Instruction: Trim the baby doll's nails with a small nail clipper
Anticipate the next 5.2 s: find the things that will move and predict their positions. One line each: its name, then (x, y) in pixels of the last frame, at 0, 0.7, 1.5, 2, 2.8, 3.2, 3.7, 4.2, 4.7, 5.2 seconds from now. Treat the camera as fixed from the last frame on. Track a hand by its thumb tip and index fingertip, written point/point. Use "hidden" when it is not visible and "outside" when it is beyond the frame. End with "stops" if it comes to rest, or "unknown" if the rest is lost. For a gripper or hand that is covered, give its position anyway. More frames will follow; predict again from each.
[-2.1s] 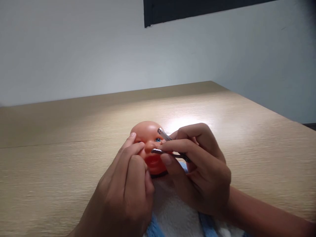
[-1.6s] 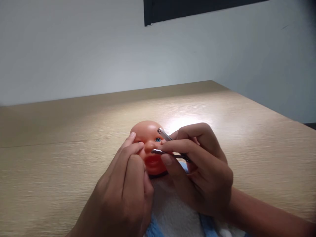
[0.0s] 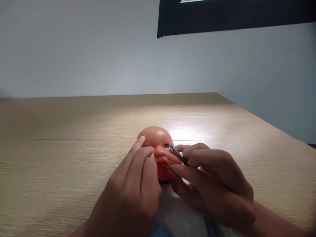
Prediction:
small silver nail clipper: (181, 158) (177, 158) (178, 155) (172, 158) (175, 157) (176, 155) (176, 155) (177, 155) (178, 154) (181, 154)
left hand: (153, 169)/(157, 166) (155, 170)/(157, 164) (158, 169)/(158, 160) (158, 171)/(160, 162) (156, 170)/(162, 166) (158, 173)/(159, 164) (159, 172)/(162, 166) stops
right hand: (175, 169)/(170, 173) (177, 168)/(173, 175) (184, 171)/(170, 172) (178, 171)/(163, 171) (181, 168)/(170, 170) (182, 163)/(174, 176) (180, 169)/(167, 174) (180, 167)/(168, 170) (180, 165)/(169, 169) (180, 165)/(171, 169)

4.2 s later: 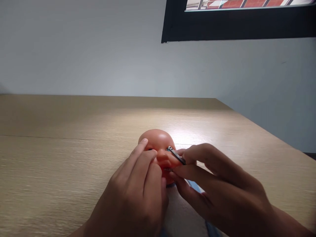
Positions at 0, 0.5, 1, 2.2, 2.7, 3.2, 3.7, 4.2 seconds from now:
left hand: (161, 173)/(165, 168) (161, 175)/(164, 169) (160, 175)/(167, 169) (158, 172)/(166, 169) (158, 174)/(167, 171) (160, 175)/(167, 169) (163, 175)/(169, 167) (161, 174)/(171, 172)
right hand: (183, 171)/(171, 173) (182, 169)/(172, 172) (183, 169)/(174, 173) (183, 172)/(169, 176) (181, 173)/(167, 176) (182, 168)/(169, 172) (184, 170)/(171, 174) (185, 175)/(170, 180)

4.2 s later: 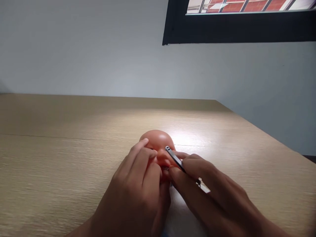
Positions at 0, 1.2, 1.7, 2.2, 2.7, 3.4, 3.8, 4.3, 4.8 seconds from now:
small silver nail clipper: (178, 162) (182, 160) (179, 162) (181, 161) (182, 160) (188, 159) stops
left hand: (161, 173)/(170, 171) (164, 182)/(171, 181) (165, 184)/(171, 182) (166, 180)/(170, 182) (166, 180)/(170, 182) (159, 179)/(166, 181) (159, 180)/(164, 186) (157, 179)/(161, 190) (161, 171)/(160, 185)
right hand: (184, 174)/(169, 179) (186, 170)/(176, 172) (187, 173)/(177, 182) unknown

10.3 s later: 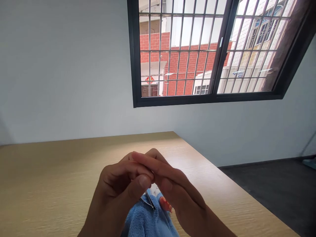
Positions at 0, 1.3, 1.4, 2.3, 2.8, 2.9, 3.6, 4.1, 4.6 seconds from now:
left hand: (150, 175)/(153, 181) (152, 168)/(151, 185) (151, 168)/(151, 183) (150, 172)/(150, 184) (148, 172)/(151, 180) (148, 172)/(151, 180) (149, 171)/(152, 177) (149, 170)/(151, 176) (144, 167)/(147, 172)
right hand: (156, 175)/(134, 155) (178, 219)/(146, 139) (172, 219)/(143, 141) (177, 165)/(135, 142) (173, 161)/(135, 142) (173, 161)/(135, 143) (163, 167)/(135, 146) (162, 163)/(136, 150) (158, 163)/(136, 151)

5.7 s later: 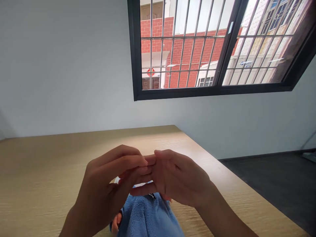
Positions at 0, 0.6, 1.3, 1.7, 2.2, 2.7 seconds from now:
left hand: (139, 167)/(150, 168) (142, 167)/(152, 171) (137, 160)/(143, 161) (135, 150)/(137, 151) (133, 144)/(134, 148) (130, 144)/(132, 148)
right hand: (153, 149)/(144, 167) (149, 158)/(151, 164) (149, 156)/(138, 161) (151, 151)/(131, 151) (154, 163)/(139, 141) (149, 175)/(136, 146)

